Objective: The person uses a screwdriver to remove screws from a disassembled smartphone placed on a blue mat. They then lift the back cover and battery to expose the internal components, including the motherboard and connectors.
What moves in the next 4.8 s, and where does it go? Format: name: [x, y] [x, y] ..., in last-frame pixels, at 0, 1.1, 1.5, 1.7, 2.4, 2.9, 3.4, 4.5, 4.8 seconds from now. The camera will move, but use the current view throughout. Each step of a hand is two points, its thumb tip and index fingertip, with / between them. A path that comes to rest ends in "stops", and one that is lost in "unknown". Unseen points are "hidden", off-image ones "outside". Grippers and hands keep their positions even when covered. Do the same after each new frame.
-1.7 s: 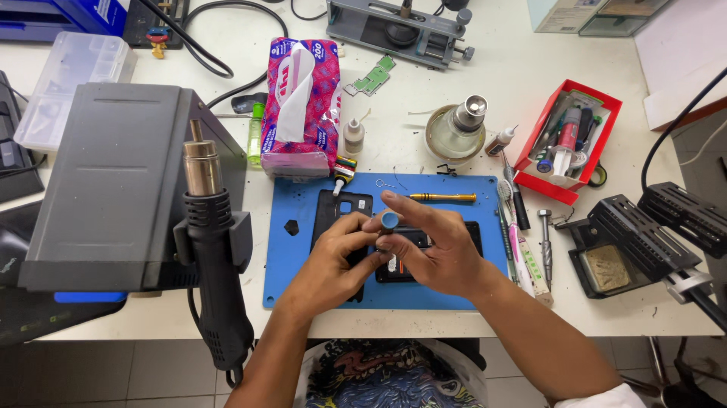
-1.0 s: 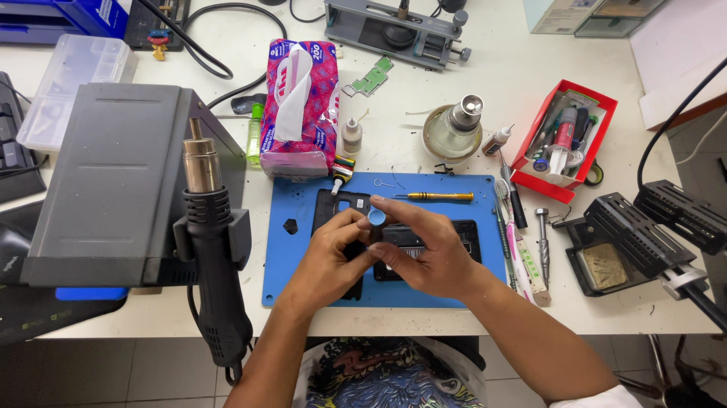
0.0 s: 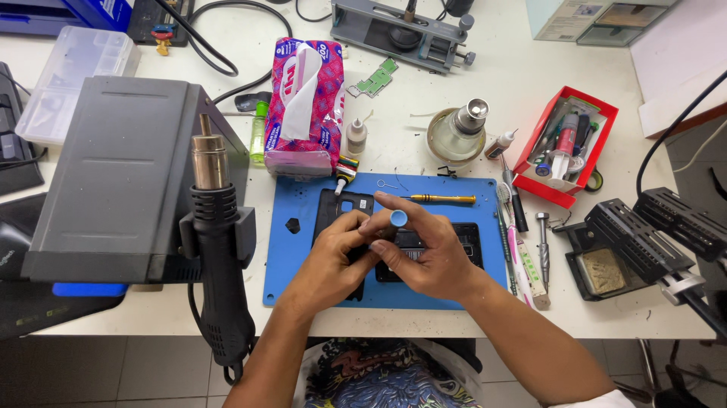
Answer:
dark screwdriver with blue cap: [392, 228] [408, 212] [411, 202] [411, 200] [412, 206] [405, 225] [405, 258] [391, 277] [395, 252]
left hand: [387, 247]/[390, 250] [362, 235]/[377, 225] [364, 234]/[373, 233] [360, 226]/[372, 223] [357, 219]/[367, 210] [363, 222]/[370, 212] [363, 221]/[370, 212] [384, 277]/[390, 272] [394, 272]/[386, 270]
right hand: [374, 243]/[374, 193] [394, 224]/[391, 192] [395, 213]/[421, 154] [389, 205]/[417, 157] [393, 210]/[416, 163] [386, 236]/[395, 192] [371, 275]/[368, 255] [389, 288]/[366, 263] [385, 280]/[367, 257]

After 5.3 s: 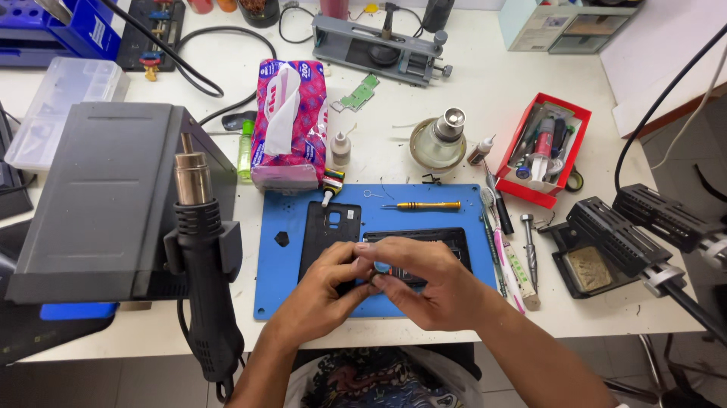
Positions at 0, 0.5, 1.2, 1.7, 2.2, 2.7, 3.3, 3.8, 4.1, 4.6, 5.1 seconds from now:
dark screwdriver with blue cap: [381, 267] [374, 271] [388, 265] [384, 262] [387, 253] [390, 232] [392, 232] [392, 252] [394, 267] stops
left hand: [379, 284]/[375, 283] [379, 284]/[376, 284] [379, 281]/[386, 283] [381, 279]/[378, 287] [373, 286]/[380, 266] [357, 275]/[373, 267] [357, 272]/[375, 264] stops
right hand: [378, 278]/[359, 248] [370, 285]/[356, 253] [369, 280]/[364, 229] [380, 280]/[370, 230] [376, 269]/[373, 215] [379, 241]/[387, 191] [380, 244]/[392, 194] [374, 268]/[380, 221] [378, 279]/[380, 243] [383, 271]/[390, 228] [376, 278]/[383, 237]

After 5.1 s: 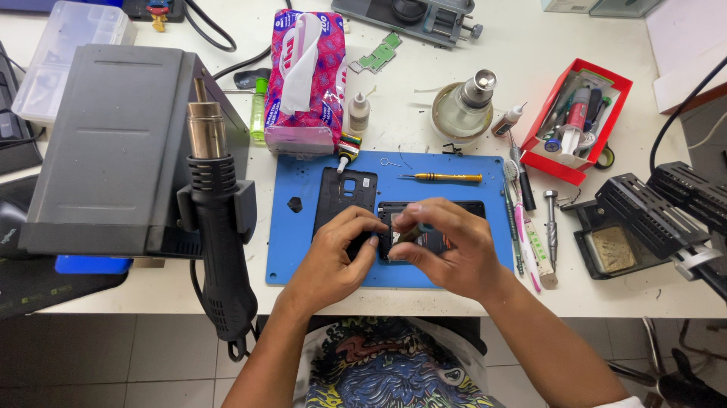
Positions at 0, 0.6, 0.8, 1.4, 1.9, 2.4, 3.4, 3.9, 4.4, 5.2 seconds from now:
dark screwdriver with blue cap: [410, 232] [405, 223] [406, 208] [400, 199] [402, 191] [489, 174] [414, 202] [457, 187] [446, 193] [444, 187]
left hand: [373, 236]/[391, 231] [370, 234]/[388, 233] [363, 229]/[387, 225] [354, 224]/[373, 198] [352, 223]/[370, 194] [374, 228]/[386, 203] [325, 210]/[328, 188] [401, 239]/[397, 212] [415, 264]/[402, 209] [391, 249]/[400, 247]
right hand: [393, 247]/[405, 205] [397, 238]/[398, 188] [402, 217]/[407, 165] [389, 199]/[399, 158] [385, 191]/[403, 150] [491, 155]/[523, 118] [428, 200]/[454, 180] [475, 192]/[494, 196] [476, 196]/[469, 188] [427, 263]/[423, 208]

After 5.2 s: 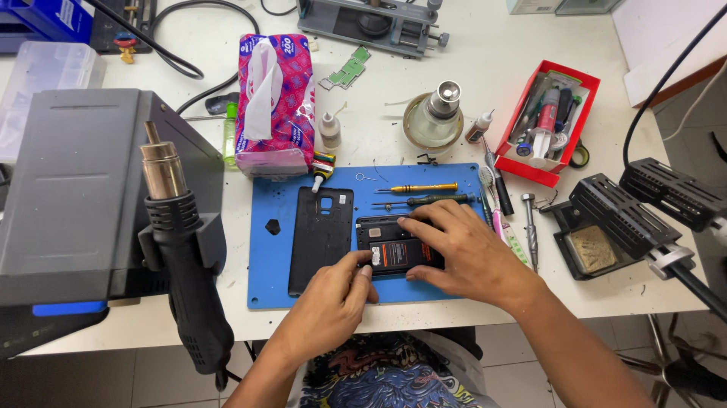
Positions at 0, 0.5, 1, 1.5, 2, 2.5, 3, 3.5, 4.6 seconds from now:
black phone battery with orange label: [399, 255] [399, 255] [399, 255] [399, 255] [399, 255] [396, 254] [402, 250] [411, 223] [311, 228]
left hand: [369, 267]/[380, 263] [368, 271]/[377, 256] [369, 278]/[374, 256] [366, 281]/[371, 258] [362, 287]/[372, 259] [359, 288]/[374, 258] [368, 270]/[375, 249] [361, 266]/[370, 246] [323, 265]/[308, 231]
right hand: [409, 276]/[400, 222] [406, 276]/[397, 221] [404, 274]/[401, 223] [403, 275]/[400, 231] [393, 276]/[392, 235] [384, 278]/[388, 240] [385, 274]/[392, 236] [394, 241]/[398, 205] [319, 237]/[309, 208]

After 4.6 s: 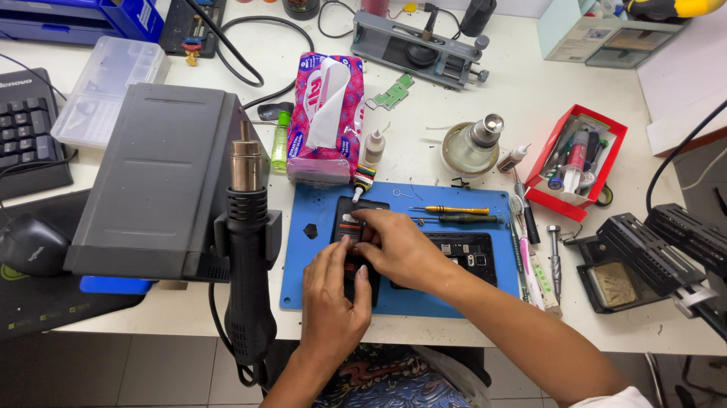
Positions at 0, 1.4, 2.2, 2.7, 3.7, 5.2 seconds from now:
black phone midframe: [454, 253] [454, 253] [482, 248] [478, 248] [467, 250] [322, 225]
left hand: [361, 271]/[349, 238] [435, 282]/[431, 262] [440, 287]/[431, 288] [445, 286]/[433, 288] [450, 288]/[436, 289] [414, 287]/[408, 265]
right hand: [357, 245]/[348, 217] [482, 243]/[470, 226] [496, 252]/[480, 235] [482, 293]/[485, 253] [479, 295]/[478, 246] [350, 191]/[345, 187]

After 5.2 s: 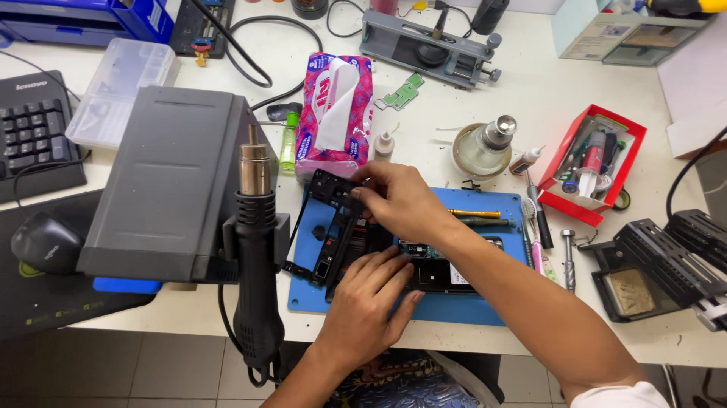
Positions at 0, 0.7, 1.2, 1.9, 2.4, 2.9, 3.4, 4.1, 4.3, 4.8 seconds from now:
thin black phone stylus: hidden [414, 241] [414, 241] [429, 242] [429, 241] [430, 258] [372, 253] [403, 229] stops
left hand: [420, 291]/[414, 268] [399, 260]/[400, 250] [418, 244]/[395, 238] [410, 244]/[391, 243] [400, 245]/[387, 247] [406, 264]/[392, 270] [357, 235]/[364, 222] [413, 250]/[414, 240] [436, 252]/[436, 244] [465, 263]/[459, 260]
right hand: [356, 192]/[351, 188] [421, 241]/[417, 218] [439, 302]/[441, 230] [446, 298]/[459, 209] [446, 295]/[456, 214] [463, 254]/[448, 247] [401, 232]/[387, 237] [483, 237]/[472, 225] [489, 252]/[480, 234] [479, 256]/[476, 232]

